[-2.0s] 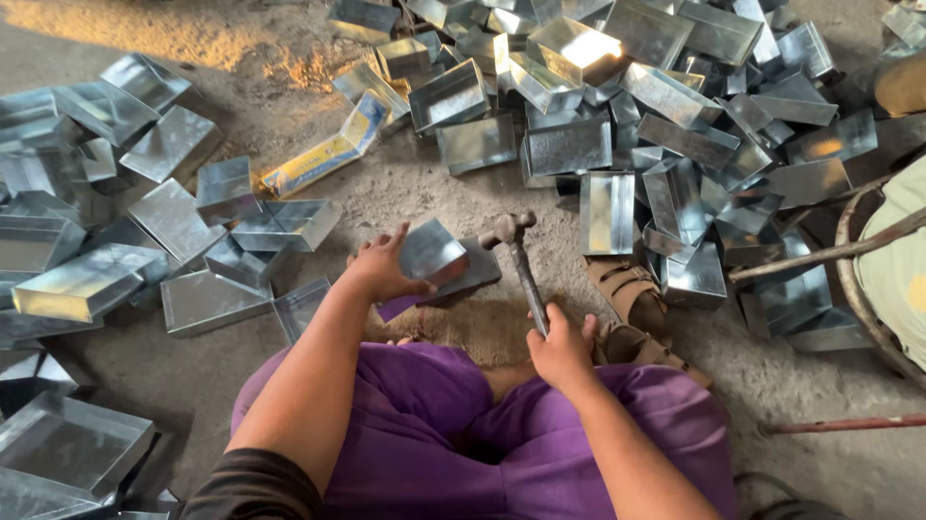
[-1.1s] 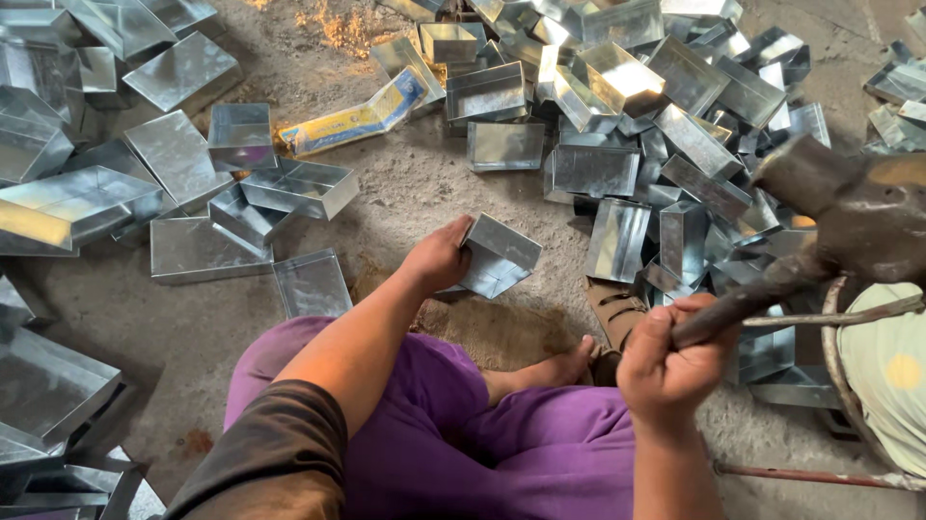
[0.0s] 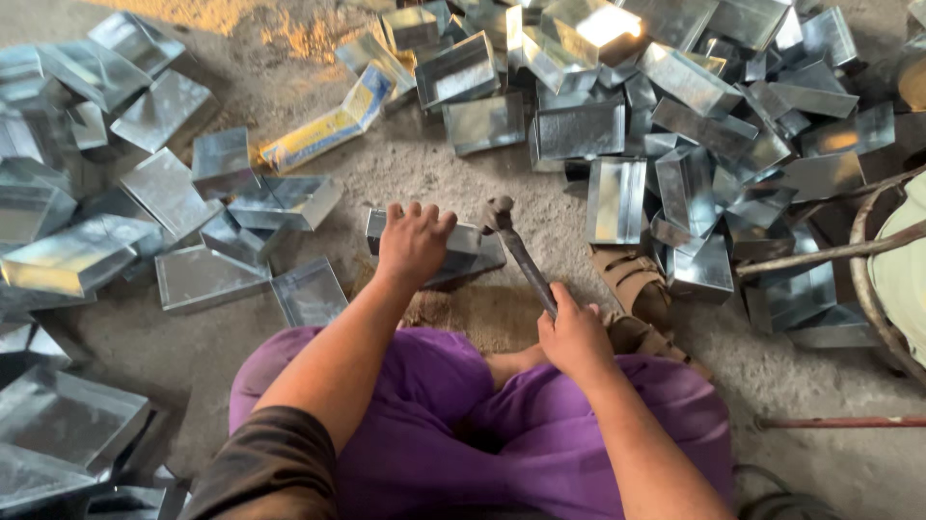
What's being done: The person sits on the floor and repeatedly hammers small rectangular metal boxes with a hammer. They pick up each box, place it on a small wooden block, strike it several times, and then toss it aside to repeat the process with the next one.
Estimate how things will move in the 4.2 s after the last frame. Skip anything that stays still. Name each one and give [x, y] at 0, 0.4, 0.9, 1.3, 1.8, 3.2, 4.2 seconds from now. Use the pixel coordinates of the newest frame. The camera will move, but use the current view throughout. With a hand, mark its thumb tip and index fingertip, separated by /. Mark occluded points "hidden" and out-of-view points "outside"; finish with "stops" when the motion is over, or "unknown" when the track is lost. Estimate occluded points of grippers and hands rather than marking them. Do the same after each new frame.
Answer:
ball-peen hammer: [521, 257] [563, 244] [566, 244] [540, 241] [566, 233] [521, 259] [489, 227]
rectangular sheet-metal box: [427, 241] [447, 273] [427, 243] [425, 242] [421, 246] [421, 244] [459, 238]
left hand: [439, 233]/[447, 224] [429, 231]/[451, 186] [399, 256]/[380, 193] [415, 232]/[423, 220] [418, 233]/[423, 229] [417, 232]/[425, 222] [433, 229]/[432, 215]
right hand: [547, 310]/[554, 286] [561, 310]/[573, 299] [568, 309]/[575, 292] [544, 305]/[553, 287] [555, 297]/[561, 287] [527, 319]/[531, 305] [516, 291]/[523, 277]

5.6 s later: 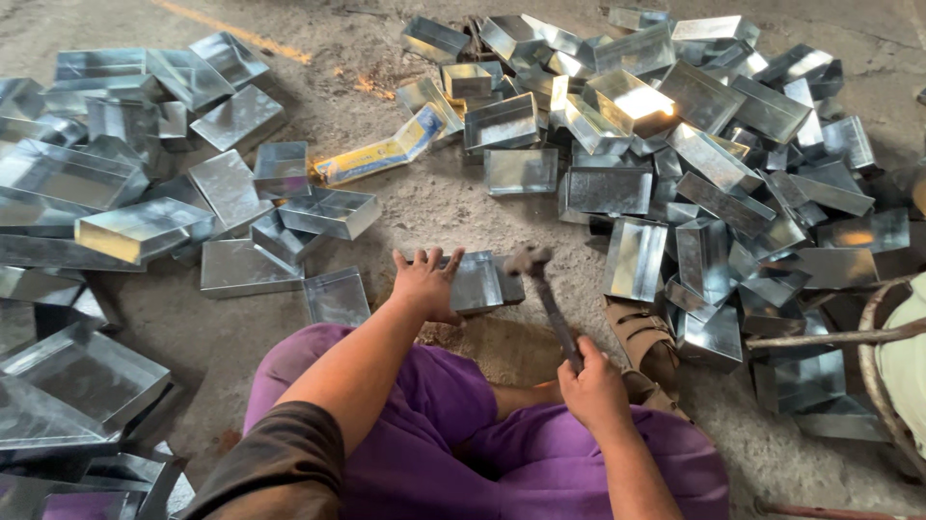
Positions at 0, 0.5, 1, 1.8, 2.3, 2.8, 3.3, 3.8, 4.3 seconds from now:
ball-peen hammer: [548, 300] [602, 293] [583, 296] [541, 317] [545, 312] [573, 298] [548, 311] [531, 308] [545, 302]
rectangular sheet-metal box: [456, 283] [475, 288] [459, 296] [466, 262] [458, 277] [440, 295] [444, 297] [443, 277] [439, 278]
left hand: [463, 331]/[458, 247] [478, 296]/[455, 238] [467, 285]/[437, 263] [470, 297]/[440, 224] [465, 298]/[450, 237] [450, 280]/[430, 264] [454, 297]/[436, 249] [449, 313]/[449, 244] [462, 291]/[438, 241]
right hand: [564, 362]/[570, 347] [589, 357]/[599, 341] [580, 353]/[583, 342] [541, 367]/[540, 360] [546, 369]/[546, 356] [567, 361]/[569, 350] [550, 367]/[552, 357] [545, 363]/[553, 349] [546, 358]/[549, 347]

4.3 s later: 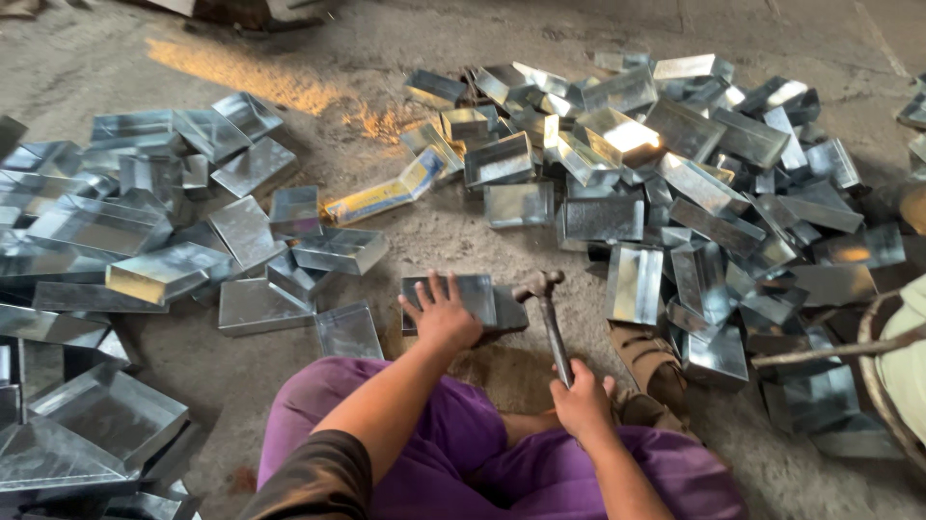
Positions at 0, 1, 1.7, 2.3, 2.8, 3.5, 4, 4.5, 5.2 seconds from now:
ball-peen hammer: [553, 325] [554, 324] [531, 323] [535, 329] [536, 331] [531, 343] [535, 340] [555, 331] [550, 336]
rectangular sheet-metal box: [449, 303] [454, 308] [458, 311] [450, 304] [447, 302] [615, 331] hidden hidden hidden
rectangular sheet-metal box: [116, 415] [116, 415] [116, 415] [116, 415] [116, 415] [116, 415] [116, 415] [141, 393] [311, 301]
left hand: [471, 316]/[447, 268] [459, 351]/[463, 272] [455, 353]/[471, 279] [451, 344]/[458, 269] [450, 341]/[453, 266] [604, 347]/[652, 299] [427, 285]/[415, 256] [251, 397]/[214, 373] [311, 301]/[313, 298]
right hand: [556, 381]/[559, 370] [558, 382]/[560, 371] [545, 366]/[556, 341] [551, 380]/[554, 361] [550, 383]/[558, 368] [534, 392]/[539, 379] [530, 387]/[534, 367] [513, 382]/[529, 355] [525, 387]/[548, 361]

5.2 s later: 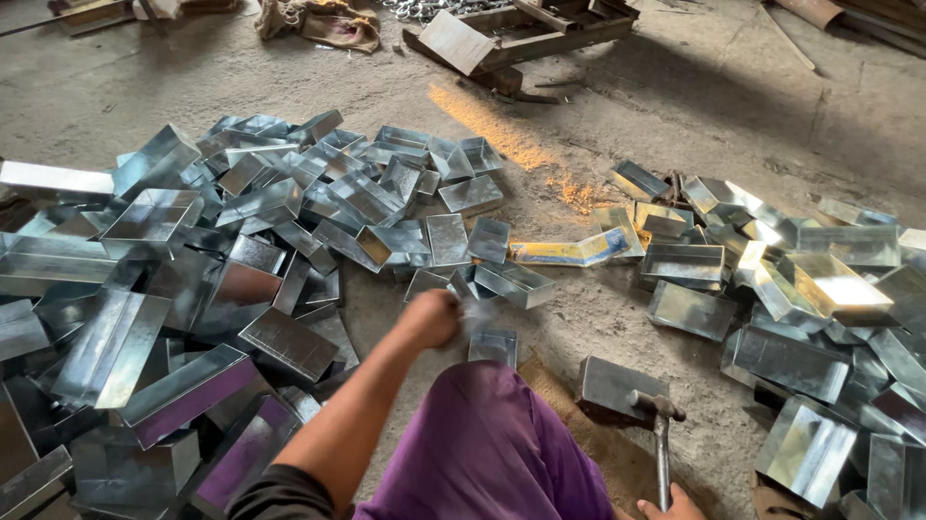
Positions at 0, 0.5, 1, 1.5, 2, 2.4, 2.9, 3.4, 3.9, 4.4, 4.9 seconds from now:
ball-peen hammer: [663, 448] [671, 448] [728, 416] [695, 418] [673, 420] [650, 428] [670, 425] [752, 399] [648, 351] [824, 410] [712, 412]
rectangular sheet-metal box: [475, 312] [603, 349] [603, 356] [605, 343] [601, 344] [603, 347] [602, 360] [631, 347] [616, 347] [604, 335] [613, 342]
left hand: [457, 315]/[458, 313] [567, 383]/[563, 379] [559, 372]/[569, 339] [567, 389]/[587, 325] [567, 394]/[586, 327] [569, 395]/[587, 328] [590, 368]/[584, 314] [593, 348]/[607, 330] [597, 347]/[603, 335] [593, 349]/[602, 351] [596, 349]/[607, 353]
right hand: [620, 487]/[650, 474] [651, 470]/[652, 476] [678, 471]/[689, 462] [677, 477]/[685, 471] [665, 490]/[680, 483] [655, 493]/[667, 475] [654, 485]/[663, 484] [724, 465]/[726, 460] [652, 402]/[665, 386] [764, 471]/[769, 464] [692, 470]/[697, 473]

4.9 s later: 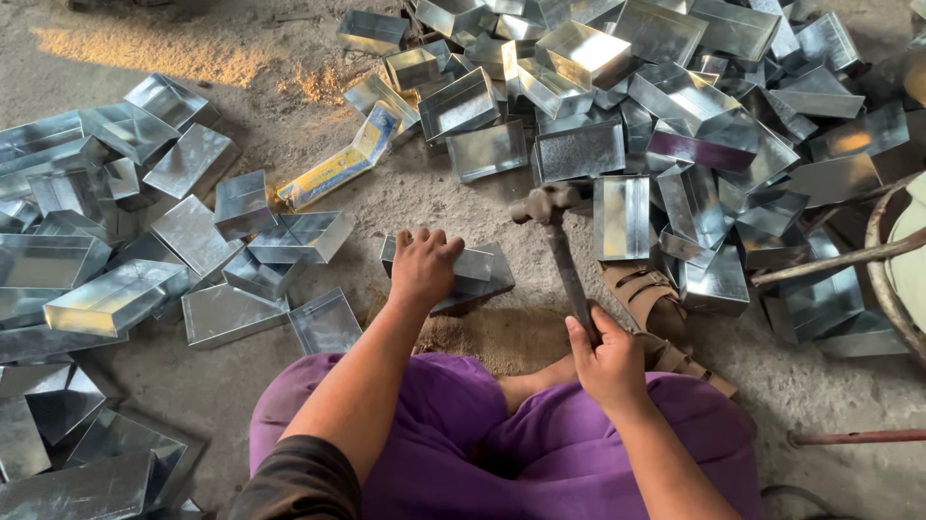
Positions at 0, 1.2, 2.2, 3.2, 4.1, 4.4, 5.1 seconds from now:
ball-peen hammer: [564, 260] hidden [531, 288] [588, 243] [725, 200] [509, 241] [524, 280]
rectangular sheet-metal box: [438, 267] [466, 274] [438, 273] [436, 265] [496, 260] [498, 261] [442, 268]
left hand: [444, 255]/[456, 251] [475, 287]/[454, 239] [480, 274]/[437, 231] [434, 254]/[441, 247] [466, 263]/[461, 246] [468, 265]/[467, 247] [437, 257]/[451, 247]

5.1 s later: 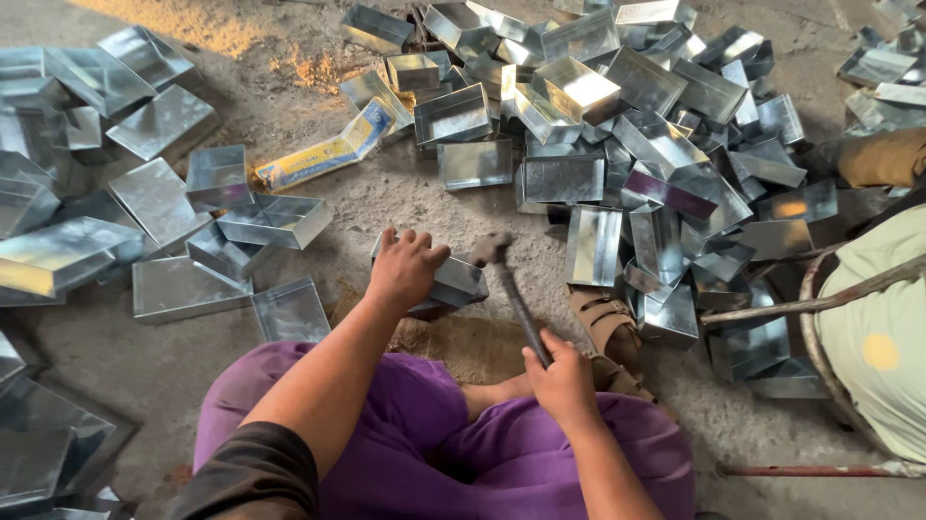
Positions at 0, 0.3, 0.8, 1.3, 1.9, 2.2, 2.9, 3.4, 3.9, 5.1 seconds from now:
ball-peen hammer: [514, 296] [551, 283] [540, 289] [633, 279] [528, 287] [522, 311] [519, 323] [490, 333] [492, 344] [499, 350]
rectangular sheet-metal box: [431, 273] [435, 279] [431, 275] [419, 288] [401, 288] [427, 263] [425, 270] [451, 302] [903, 107] hidden
left hand: [429, 261]/[443, 253] [430, 257]/[431, 248] [439, 321]/[425, 235] [423, 289]/[399, 239] [410, 278]/[385, 253] [427, 297]/[408, 227] [437, 309]/[418, 233] [439, 347]/[457, 277] [626, 248]/[656, 201] [365, 315]/[354, 307]
right hand: [530, 346]/[540, 331] [547, 341]/[552, 334] [548, 346]/[554, 335] [607, 350]/[608, 346] [529, 346]/[534, 347] [528, 351]/[527, 358] [516, 348]/[516, 352] [493, 363]/[493, 371] [492, 365]/[508, 373] [474, 372]/[496, 375]

